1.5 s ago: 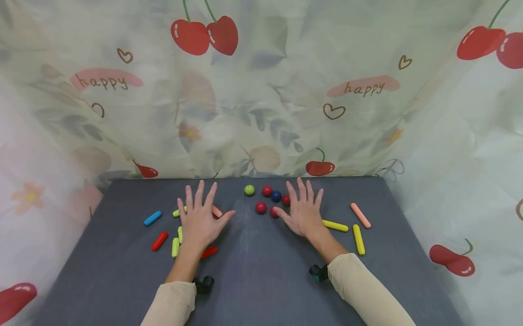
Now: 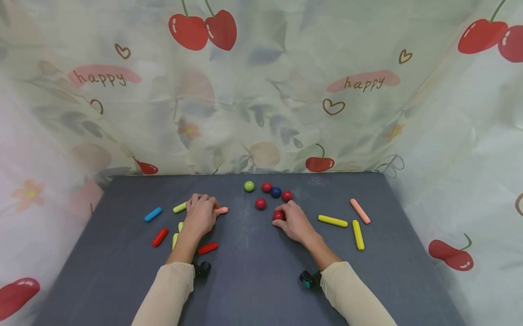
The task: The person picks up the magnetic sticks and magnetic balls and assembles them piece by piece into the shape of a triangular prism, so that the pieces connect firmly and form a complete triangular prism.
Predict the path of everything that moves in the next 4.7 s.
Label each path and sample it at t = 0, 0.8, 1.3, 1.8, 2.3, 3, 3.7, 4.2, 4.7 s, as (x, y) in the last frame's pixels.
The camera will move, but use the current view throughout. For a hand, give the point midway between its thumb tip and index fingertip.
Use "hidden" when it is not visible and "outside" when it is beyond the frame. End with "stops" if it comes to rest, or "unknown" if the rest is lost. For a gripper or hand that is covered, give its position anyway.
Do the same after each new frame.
short pink magnetic stick: (220, 211) (250, 222) (265, 239) stops
red magnetic ball: (279, 216) (279, 227) (279, 239) stops
green magnetic ball: (249, 187) (249, 187) (249, 187) (249, 187) (245, 187) (249, 239) stops
short red magnetic stick: hidden (203, 229) (203, 229) (203, 229) (203, 229) (203, 229) (205, 228) (247, 215) (255, 223)
left hand: (222, 209) (250, 220) (264, 234) (249, 193) (249, 187) (252, 237) (209, 221) (248, 212) (256, 222)
right hand: (274, 214) (275, 226) (275, 237) stops

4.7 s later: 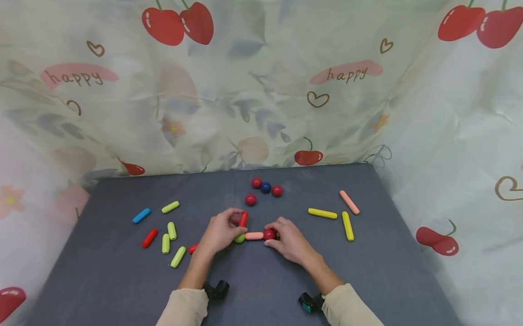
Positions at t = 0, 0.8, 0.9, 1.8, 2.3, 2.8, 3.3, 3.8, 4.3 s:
short pink magnetic stick: (254, 235) (254, 235) (254, 235) (250, 233) (246, 222) stops
red magnetic ball: (269, 235) (269, 238) (269, 238) (250, 247) (239, 236) stops
green magnetic ball: (239, 238) (238, 236) (239, 236) (248, 219) (252, 210) stops
short red magnetic stick: (244, 220) (244, 221) (244, 221) (262, 225) (262, 219) stops
red magnetic ball: (250, 200) (255, 205) (256, 206) (275, 229) stops
short red magnetic stick: (194, 248) (194, 248) (194, 248) (194, 248) (199, 243) (204, 238) (260, 229) stops
left hand: (246, 219) (244, 229) (245, 229) (251, 238) (216, 233) (213, 236) (262, 228) (244, 230) (219, 211)
right hand: (264, 233) (252, 204) (254, 204) (272, 227) stops

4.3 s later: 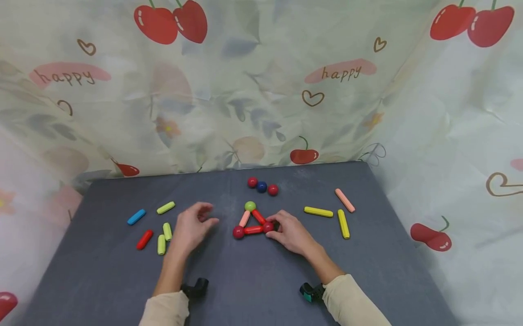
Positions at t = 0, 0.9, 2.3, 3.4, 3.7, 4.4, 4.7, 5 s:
short pink magnetic stick: (244, 218) (244, 218) (244, 218) (244, 218) (245, 220) (260, 214) (258, 214) (251, 213)
red magnetic ball: (239, 232) (239, 232) (237, 233) (237, 233) (237, 234) (248, 208) (247, 208) (241, 207)
green magnetic ball: (250, 206) (250, 206) (250, 206) (250, 206) (253, 209) (272, 221) (271, 221) (264, 220)
short red magnetic stick: (258, 216) (258, 216) (258, 216) (259, 220) (259, 221) (259, 229) (257, 229) (250, 227)
red magnetic ball: (268, 227) (268, 228) (268, 231) (268, 231) (267, 234) (245, 235) (244, 235) (237, 233)
short red magnetic stick: (253, 230) (253, 230) (253, 230) (253, 230) (251, 233) (248, 220) (246, 220) (239, 218)
short lime magnetic stick: (165, 207) (224, 216) (237, 227) (237, 229) (236, 227) (249, 202) (248, 201) (242, 200)
red magnetic ball: (272, 189) (272, 189) (274, 190) (237, 219) (235, 218) (249, 193) (248, 192) (242, 191)
short lime magnetic stick: (167, 231) (167, 231) (167, 231) (167, 231) (167, 231) (168, 228) (176, 216) (218, 215)
left hand: (215, 211) (226, 213) (241, 228) (240, 228) (239, 227) (177, 217) (182, 209) (221, 210)
right hand: (266, 225) (266, 226) (271, 189) (244, 206) (253, 208) (268, 219) (266, 220) (260, 218)

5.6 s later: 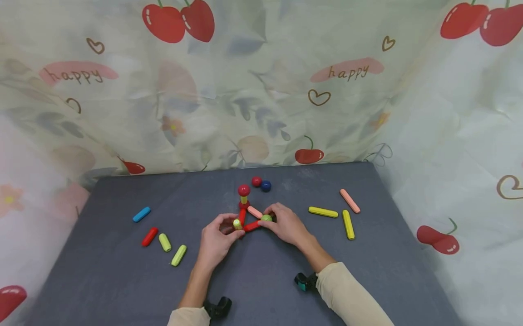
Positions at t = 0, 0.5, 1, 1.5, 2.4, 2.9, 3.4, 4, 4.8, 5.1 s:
short pink magnetic stick: (255, 212) (255, 212) (255, 212) (255, 212) (255, 212) (241, 215) (246, 208) stops
red magnetic ball: (244, 206) (244, 206) (244, 206) (244, 206) (244, 206) (228, 225) (239, 221) stops
green magnetic ball: (266, 219) (258, 216) (258, 216) (258, 216) (258, 216) (253, 207) (248, 197) stops
short red magnetic stick: (253, 226) (253, 226) (253, 226) (253, 226) (253, 226) (254, 213) (257, 205) stops
red magnetic ball: (239, 233) (238, 232) (238, 232) (245, 234) (257, 236) (256, 234) (268, 214) stops
short red magnetic stick: (242, 216) (242, 216) (242, 216) (242, 216) (242, 216) (243, 229) (254, 218) stops
short lime magnetic stick: (244, 199) (244, 199) (244, 199) (244, 199) (244, 199) (229, 219) (239, 215) stops
red magnetic ball: (244, 190) (244, 190) (244, 190) (244, 190) (244, 190) (226, 210) (238, 206) stops
short lime magnetic stick: (237, 225) (237, 225) (237, 226) (238, 226) (257, 230) (256, 229) (268, 208) stops
dark blue magnetic ball: (266, 186) (266, 186) (264, 194) (238, 216) (257, 221) (256, 220) (268, 199) stops
long yellow magnetic stick: (323, 212) (323, 212) (323, 212) (323, 212) (323, 212) (323, 212) (323, 212) (323, 212) (303, 198) (275, 179)
left hand: (242, 222) (242, 226) (242, 225) (241, 225) (240, 232) (232, 218) (242, 216) stops
right hand: (262, 215) (263, 185) (263, 194) (239, 215) (265, 207) (259, 231) (270, 210) (307, 204) (299, 198) (273, 179)

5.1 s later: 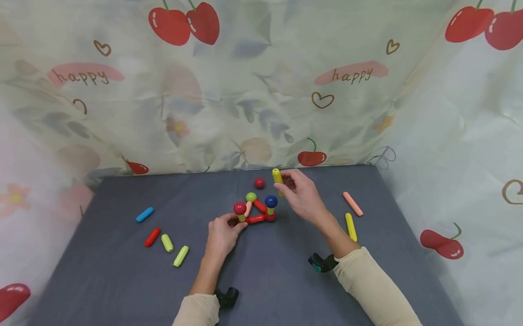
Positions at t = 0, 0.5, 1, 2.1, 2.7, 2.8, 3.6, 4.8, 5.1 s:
long yellow magnetic stick: (278, 181) (255, 194) (255, 206) (257, 212) stops
short blue magnetic stick: (145, 215) (145, 215) (145, 215) (145, 215) (147, 212) (146, 212) (233, 194) (256, 204) (256, 203)
left hand: (245, 217) (245, 217) (245, 217) (244, 216) (152, 203) (152, 208) (234, 191) (258, 200) (242, 208)
right hand: (276, 181) (253, 191) (255, 206) (266, 213) stops

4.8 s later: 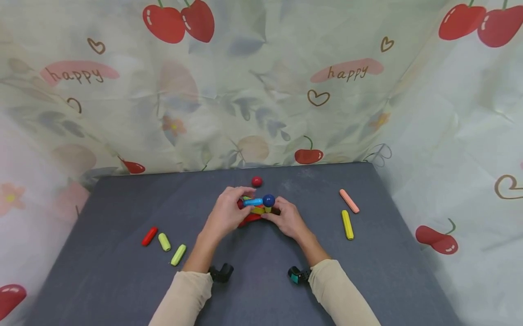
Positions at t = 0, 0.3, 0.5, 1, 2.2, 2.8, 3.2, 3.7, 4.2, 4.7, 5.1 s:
short pink magnetic stick: hidden hidden (245, 210) (262, 209) (269, 215) (269, 215) (269, 215) (269, 215) (269, 215) (279, 218) (283, 219)
red magnetic ball: (240, 221) (240, 221) (239, 219) (245, 213) (271, 204) (272, 206) (272, 206) hidden hidden hidden hidden
green magnetic ball: (249, 195) (249, 195) (254, 195) (272, 208) (264, 229) (264, 229) (264, 229) (264, 229) (264, 229) (267, 228) (270, 225)
short red magnetic stick: hidden hidden hidden (267, 220) (254, 218) (254, 218) (254, 218) (258, 215) (261, 213) (265, 210) (272, 207)
red magnetic ball: hidden hidden (267, 219) (258, 233) (245, 209) (245, 209) (245, 209) (245, 209) (245, 209) (263, 201) (271, 198)
short red magnetic stick: (253, 217) (253, 217) (252, 218) (250, 224) (260, 207) (260, 207) (260, 207) (260, 207) (260, 207) (277, 207) (285, 206)
short lime magnetic stick: hidden hidden (237, 209) (244, 204) (274, 199) (274, 199) (274, 199) (274, 199) (274, 199) (291, 207) (297, 208)
red magnetic ball: (240, 203) (240, 203) (237, 199) (246, 194) (275, 191) (275, 191) (275, 191) (275, 191) (275, 191) (294, 199) (300, 200)
short lime magnetic stick: (267, 209) (267, 209) (267, 213) (258, 229) (246, 201) (246, 201) (246, 201) (246, 201) (246, 201) (265, 194) (274, 192)
dark blue magnetic ball: (269, 200) (269, 200) (267, 204) (258, 220) (244, 192) (244, 192) (244, 192) (244, 192) (244, 192) (267, 185) (275, 183)
long yellow magnetic stick: (257, 210) (257, 210) (254, 211) (250, 217) (259, 201) (259, 201) (259, 201) (259, 201) (259, 201) (277, 200) (284, 200)
short blue magnetic stick: (253, 202) (253, 201) (252, 202) (251, 206) (260, 191) (260, 191) (260, 191) (260, 191) (260, 191) (280, 191) (287, 191)
short red magnetic stick: (150, 236) (150, 236) (150, 236) (150, 236) (150, 236) (151, 234) (166, 213) (257, 220) (261, 223) (268, 221) (271, 218)
left hand: (255, 198) (239, 206) (242, 217) (252, 216) (236, 200) (153, 225) (173, 210) (261, 218) (266, 221) (247, 194) (257, 177)
right hand: (263, 211) (263, 213) (263, 217) (267, 206) (272, 201) (272, 202) (271, 201) (272, 202) (272, 202) (287, 207) (294, 209)

